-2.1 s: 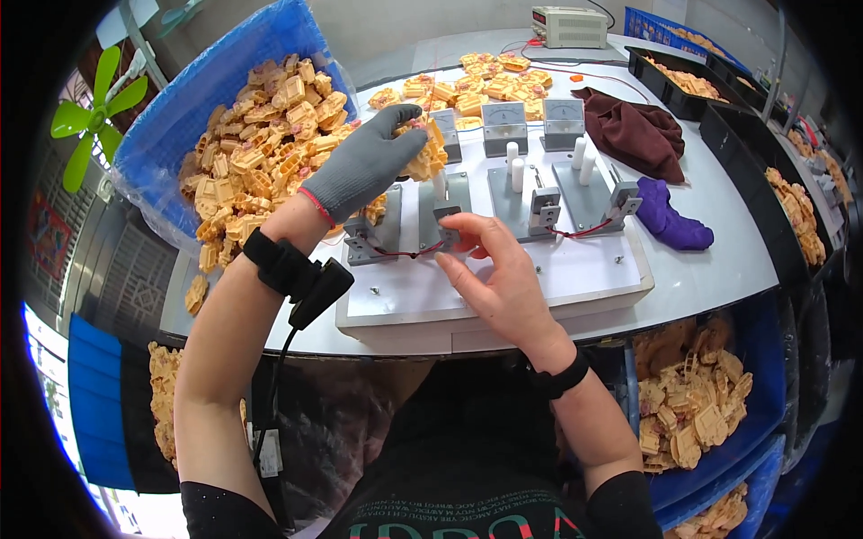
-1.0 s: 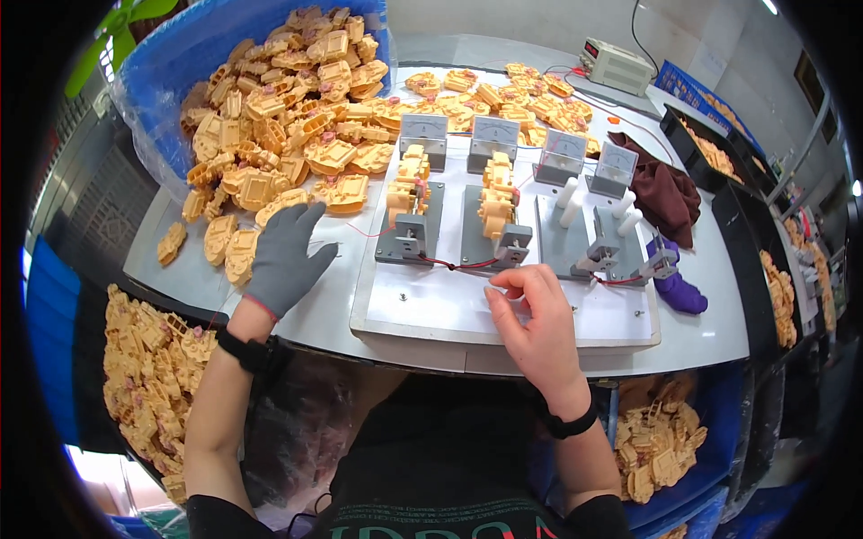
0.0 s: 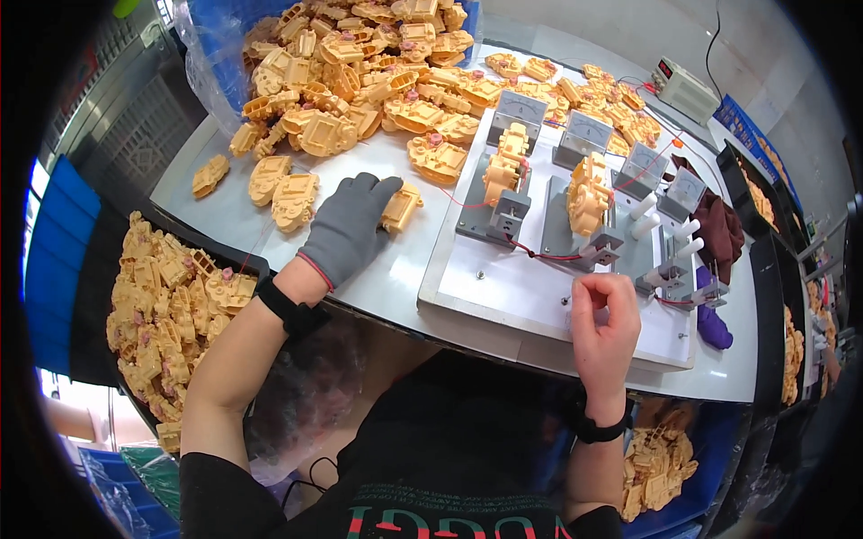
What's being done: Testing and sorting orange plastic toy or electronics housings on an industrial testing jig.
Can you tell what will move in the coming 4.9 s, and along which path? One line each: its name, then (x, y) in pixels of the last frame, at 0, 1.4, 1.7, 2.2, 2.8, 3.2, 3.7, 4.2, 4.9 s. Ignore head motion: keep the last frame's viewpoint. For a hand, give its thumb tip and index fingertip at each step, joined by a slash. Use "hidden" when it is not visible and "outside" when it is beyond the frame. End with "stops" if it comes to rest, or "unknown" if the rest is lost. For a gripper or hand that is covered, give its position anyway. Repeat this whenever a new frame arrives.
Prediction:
orange plastic gearbox housing: (398, 208) (658, 196) (643, 252) (651, 224) stops
orange plastic gearbox housing: (437, 158) (437, 158) (437, 158) (437, 158) (437, 158) (385, 181) (566, 116) (694, 214) (691, 258)
left hand: (386, 228)/(394, 188) (688, 198)/(648, 140) (678, 241)/(645, 190) (372, 138)/(356, 105) (409, 178)/(430, 153) (380, 197)/(376, 181) (515, 123)/(555, 80) (685, 185)/(699, 186) (683, 241)/(706, 245)
right hand: (580, 288)/(584, 286) (648, 291)/(658, 285) (644, 295)/(657, 290) (670, 295)/(687, 279) (667, 298)/(682, 283) (675, 292)/(686, 278) (696, 301)/(708, 290) (694, 304)/(696, 303) (692, 305)/(696, 303)

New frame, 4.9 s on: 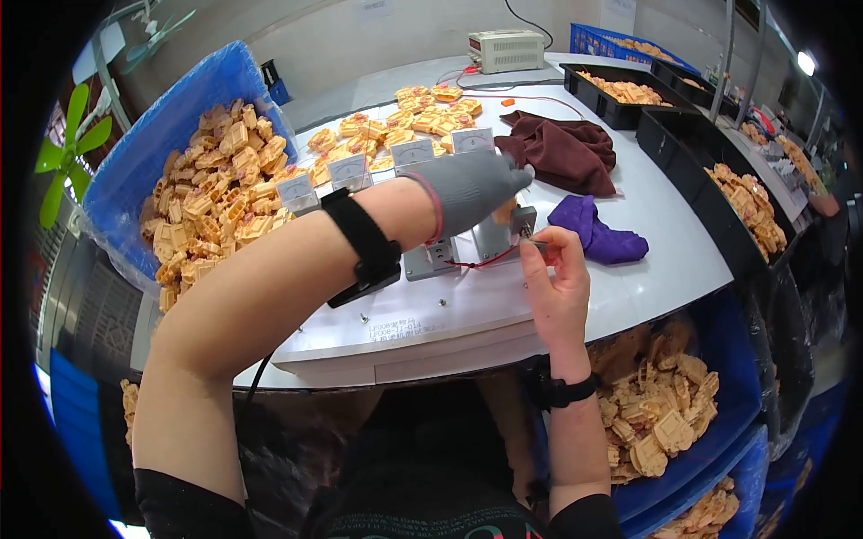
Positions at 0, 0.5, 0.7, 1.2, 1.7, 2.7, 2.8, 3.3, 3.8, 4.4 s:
left hand: (483, 196)/(519, 180) (361, 369)/(384, 316) (301, 383)/(286, 347) (277, 342)/(280, 325) (271, 337)/(273, 322) (270, 325)/(273, 309) (270, 326)/(274, 309) (281, 331)/(281, 312) stops
right hand: (521, 249)/(532, 242) (555, 238)/(562, 225) (561, 237)/(561, 232) (563, 235)/(553, 252) (548, 265)/(548, 267) (530, 269)/(536, 272) (530, 270)/(536, 272) (558, 272)/(560, 280) (559, 283)/(554, 278) (555, 284)/(553, 279)

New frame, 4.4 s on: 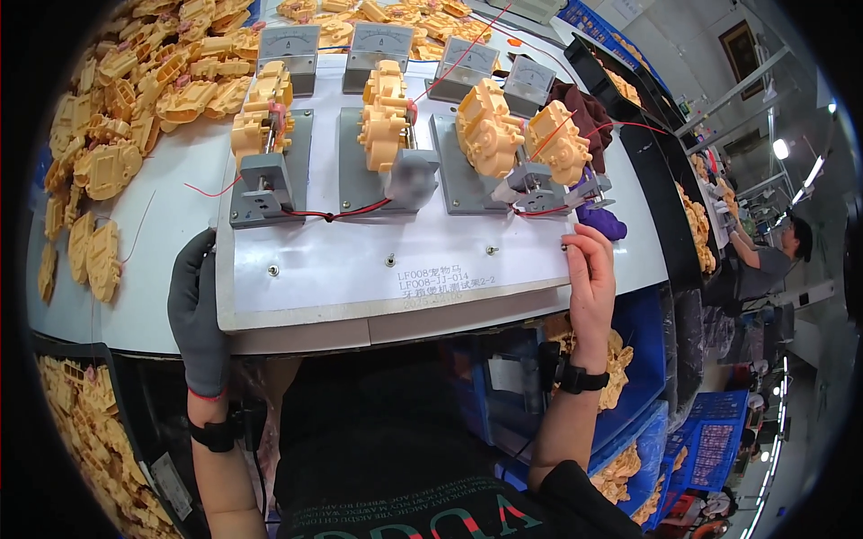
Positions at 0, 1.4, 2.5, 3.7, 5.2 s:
right hand: (572, 249)/(566, 242) (572, 248)/(566, 241) (572, 244)/(568, 243) (502, 251)/(503, 244) (419, 258)/(419, 251)

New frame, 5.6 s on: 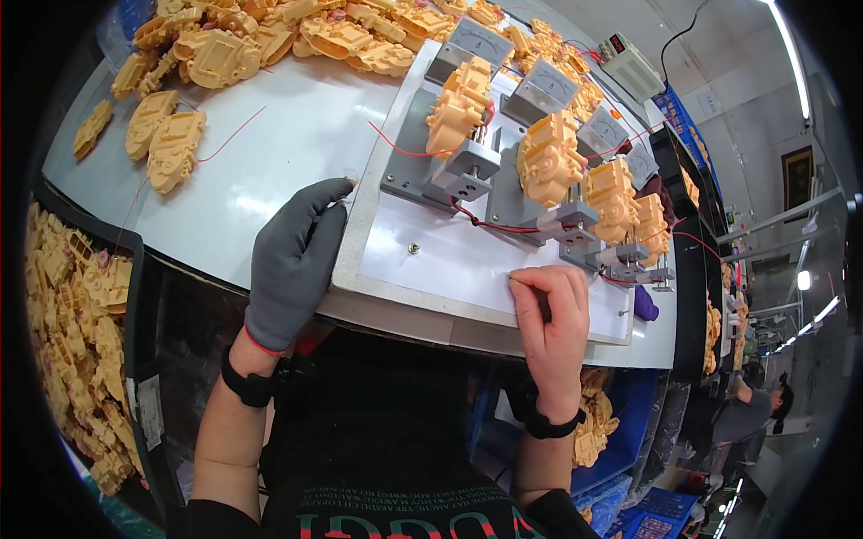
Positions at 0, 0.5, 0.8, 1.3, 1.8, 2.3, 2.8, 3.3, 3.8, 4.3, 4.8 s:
left hand: (334, 213)/(343, 187) (407, 267)/(413, 236) (415, 251)/(413, 244) (417, 243)/(412, 241) (417, 244)/(413, 239) (418, 247)/(413, 239) (409, 241)/(408, 234) (402, 240)/(401, 232) stops

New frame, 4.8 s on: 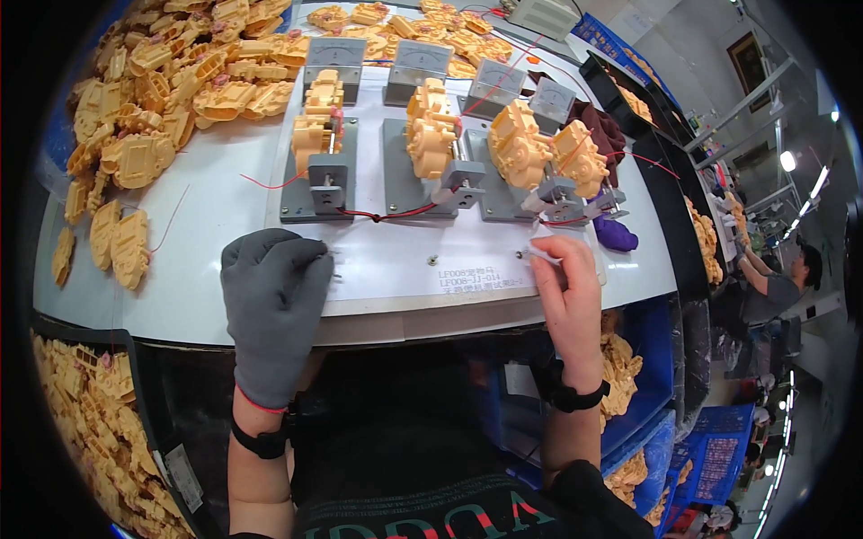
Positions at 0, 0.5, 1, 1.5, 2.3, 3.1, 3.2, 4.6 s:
left hand: (317, 261)/(315, 255) (313, 263)/(311, 255) (330, 266)/(324, 254) (300, 300)/(297, 279) (339, 285)/(333, 268) (332, 287)/(314, 259) (305, 281)/(292, 251) (224, 152)/(222, 129)
right hand: (544, 259)/(547, 244) (588, 258)/(587, 252) (483, 286)/(487, 262) (426, 267)/(433, 255) (457, 271)/(462, 263) (403, 276)/(404, 249) (389, 265)/(395, 236) (329, 265)/(353, 206)

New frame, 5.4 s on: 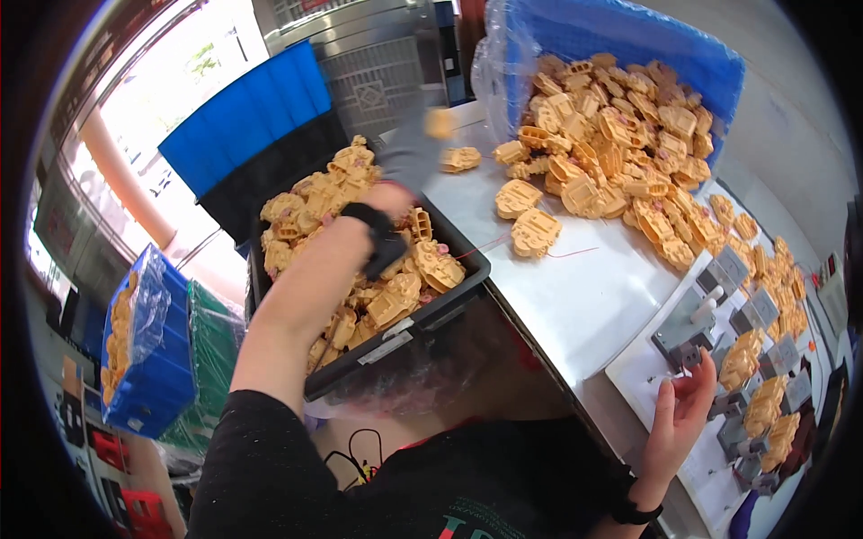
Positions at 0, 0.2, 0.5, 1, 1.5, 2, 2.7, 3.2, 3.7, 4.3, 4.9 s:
orange plastic gearbox housing: (434, 125) (311, 172) hidden hidden hidden hidden hidden hidden hidden hidden hidden
left hand: (445, 131)/(435, 118) (304, 178)/(305, 166) (341, 144)/(332, 124) (639, 335)/(654, 302) (613, 310)/(626, 303) (614, 314)/(626, 306) (623, 322)/(635, 314) (623, 320)/(634, 310) (734, 343)/(772, 328) (724, 335)/(765, 339) (544, 301)/(546, 267)
right hand: (663, 388)/(701, 353) (649, 382)/(692, 345) (651, 416)/(690, 389) (677, 424)/(680, 425) (672, 430)/(679, 426) (673, 432)/(680, 428) (676, 437)/(683, 433) (674, 438)/(687, 432) (693, 416)/(728, 394) (700, 423)/(700, 432) (692, 423)/(706, 421)

